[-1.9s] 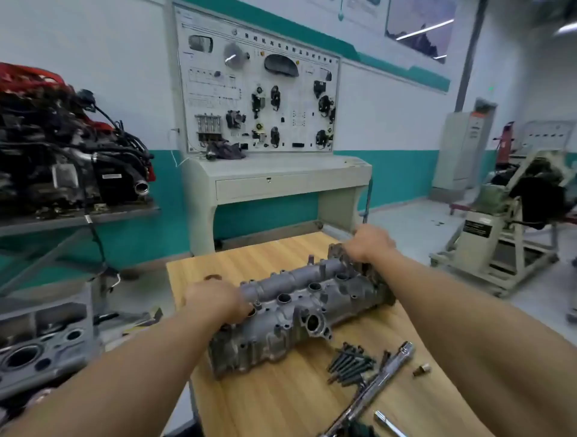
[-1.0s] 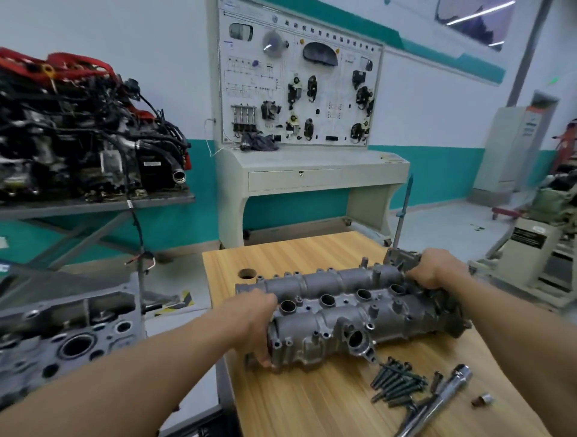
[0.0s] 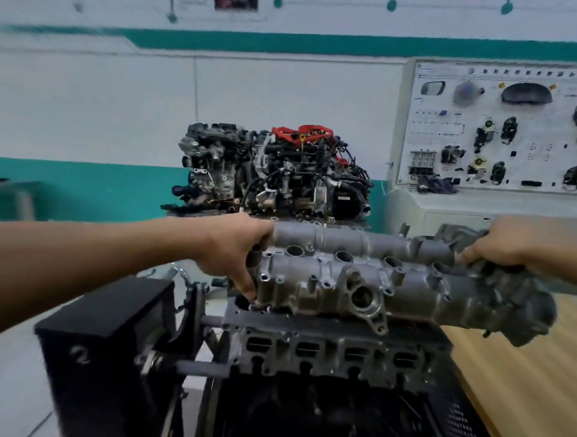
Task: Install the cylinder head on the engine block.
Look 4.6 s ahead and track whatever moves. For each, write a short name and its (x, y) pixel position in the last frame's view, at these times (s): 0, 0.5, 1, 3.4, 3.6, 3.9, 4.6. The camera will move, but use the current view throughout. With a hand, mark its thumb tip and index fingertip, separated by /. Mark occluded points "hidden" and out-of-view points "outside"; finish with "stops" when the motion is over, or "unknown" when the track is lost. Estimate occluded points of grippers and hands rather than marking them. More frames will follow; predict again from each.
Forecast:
gray aluminum cylinder head cover: (383, 275) (354, 297) (352, 297) (313, 292) (316, 291) (326, 294) (328, 293)
left hand: (252, 297)/(264, 252) (244, 301)/(254, 268) (250, 271)/(251, 267) unknown
right hand: (452, 260)/(482, 262) (418, 279)/(451, 285) (454, 286)/(457, 282) (434, 306)/(439, 307) (447, 313)/(444, 311) (429, 307)/(444, 315) (439, 315)/(443, 317)

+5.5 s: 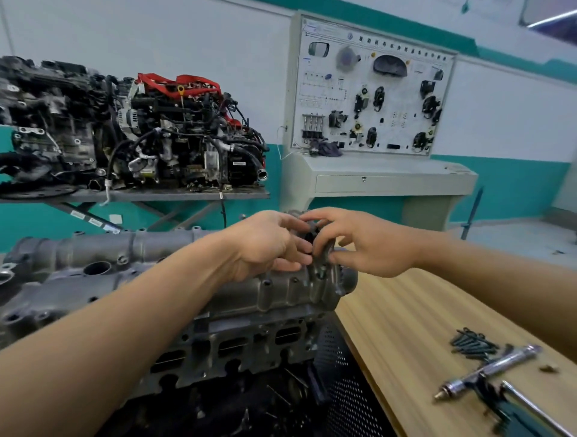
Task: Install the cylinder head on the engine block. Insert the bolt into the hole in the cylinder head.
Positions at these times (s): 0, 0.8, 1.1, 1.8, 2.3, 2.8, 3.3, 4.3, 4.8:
gray aluminum cylinder head cover: (171, 279) (167, 277) (167, 275) (165, 275) (166, 277) (166, 278) (166, 281) (248, 274) (248, 274)
left hand: (293, 263)/(313, 237) (318, 267)/(314, 272) (332, 265)/(317, 271) (297, 250)/(306, 251) (293, 249)/(299, 241) (294, 251)/(299, 237) (324, 266)/(303, 265) (422, 336)/(415, 330) (444, 350)/(426, 316)
right hand: (330, 256)/(315, 258) (331, 223)/(320, 235) (326, 221)/(320, 237) (313, 273)/(306, 276) (307, 263)/(290, 243) (303, 267)/(287, 249) (331, 204)/(324, 203) (480, 353)/(462, 336) (483, 349)/(472, 339)

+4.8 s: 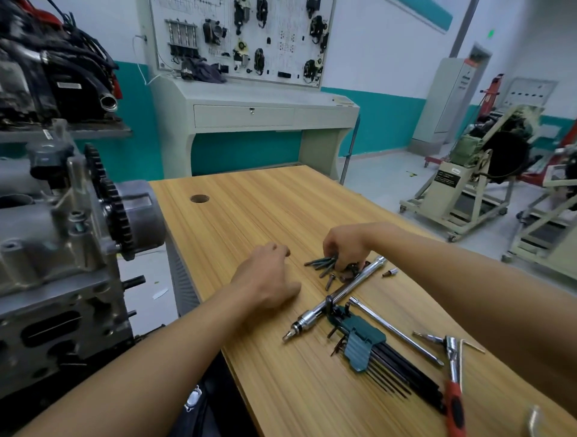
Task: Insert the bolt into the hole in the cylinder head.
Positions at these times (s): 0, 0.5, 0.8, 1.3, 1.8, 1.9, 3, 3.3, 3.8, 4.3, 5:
bunch of dark bolts: (328, 264) (338, 261) (341, 262) (326, 237) (307, 177) (277, 120) hidden hidden hidden hidden hidden
left hand: (301, 281)/(288, 249) (333, 269)/(329, 259) (330, 267)/(329, 267) (325, 245)/(322, 246) (326, 199)/(317, 210) (316, 173)/(308, 183) unknown
right hand: (339, 269)/(331, 262) (341, 277)/(337, 253) (345, 268)/(346, 269) (332, 241)/(332, 245) (318, 178)/(336, 194) (310, 139)/(333, 155) unknown

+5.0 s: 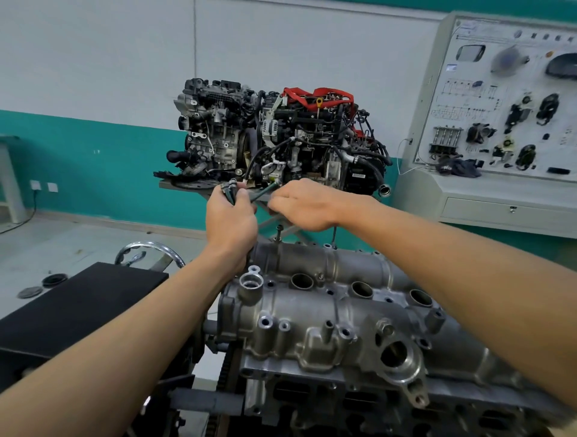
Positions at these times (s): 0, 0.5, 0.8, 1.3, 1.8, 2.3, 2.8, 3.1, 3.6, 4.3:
bunch of dark bolts: (230, 193) (230, 192) (231, 193) (228, 192) (225, 187) (222, 192) (221, 191) (221, 194) (220, 190) (221, 183)
long dark bolt: (279, 233) (279, 233) (279, 233) (278, 237) (276, 238) (274, 243) hidden hidden hidden hidden
left hand: (238, 187)/(245, 191) (239, 187)/(245, 191) (240, 188)/(245, 191) (237, 186)/(244, 189) (233, 184)/(239, 186) (231, 188)/(238, 190) (231, 186)/(237, 189) (229, 189)/(235, 193) (230, 186)/(236, 189) (230, 181)/(230, 180)
right hand: (267, 201)/(286, 224) (304, 211)/(283, 221) (304, 213)/(277, 220) (266, 225)/(276, 229) (265, 221)/(282, 227) (263, 222)/(276, 235) (263, 220)/(281, 235) (263, 221)/(280, 238) (267, 229)/(276, 236) (257, 228)/(278, 229)

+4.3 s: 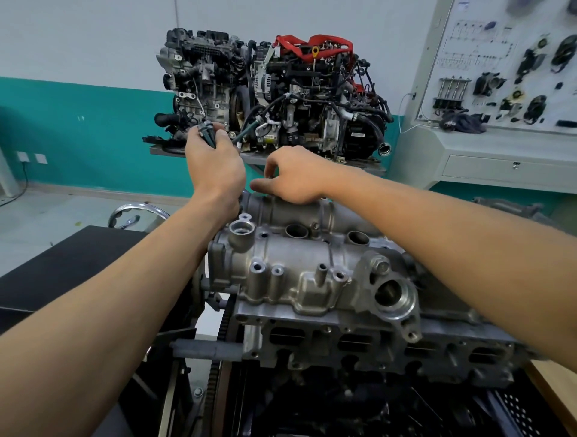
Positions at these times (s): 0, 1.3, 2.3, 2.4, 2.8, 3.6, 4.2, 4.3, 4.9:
bunch of dark bolts: (207, 134) (209, 134) (166, 237) (164, 242) (165, 238) (169, 232) (169, 191) (178, 166) (224, 143)
left hand: (216, 132)/(217, 132) (217, 129)/(223, 129) (185, 226)/(185, 222) (186, 233)/(182, 228) (184, 234)/(184, 229) (187, 225)/(185, 221) (185, 183)/(187, 180) (193, 160)/(198, 157) (235, 139)/(244, 141)
right hand: (249, 183)/(272, 185) (253, 162)/(287, 177) (258, 183)/(275, 193) (256, 183)/(274, 195) (253, 175)/(274, 192) (259, 176)/(291, 184) (256, 162)/(293, 179) (261, 176)/(282, 182) (253, 163)/(282, 180)

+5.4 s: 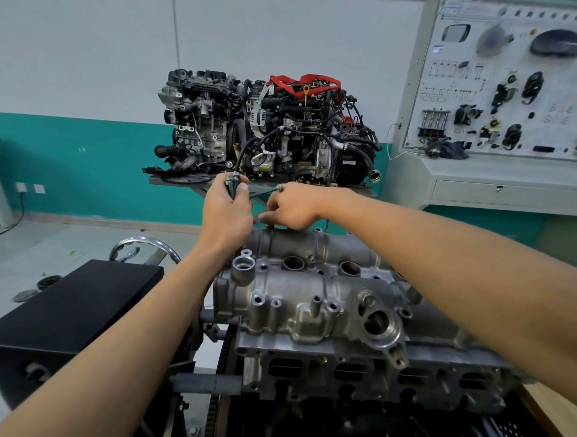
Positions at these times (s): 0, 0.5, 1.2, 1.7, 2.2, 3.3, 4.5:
bunch of dark bolts: (232, 186) (266, 173) (276, 191) (280, 193) (286, 197) (290, 201) (376, 194)
long dark bolt: hidden (302, 171) (323, 227) (331, 222) stops
long dark bolt: hidden hidden hidden hidden (301, 193) (372, 225) (376, 231)
left hand: (239, 181)/(247, 181) (279, 171)/(283, 174) (288, 193)/(297, 196) (293, 196)/(299, 198) (303, 198)/(312, 199) (307, 207)/(313, 213) (386, 201)/(380, 212)
right hand: (256, 215)/(280, 222) (302, 162)/(299, 168) (306, 223)/(321, 226) (341, 216)/(349, 227) (305, 192)/(304, 197) (366, 212)/(371, 218) (401, 225)/(387, 238)

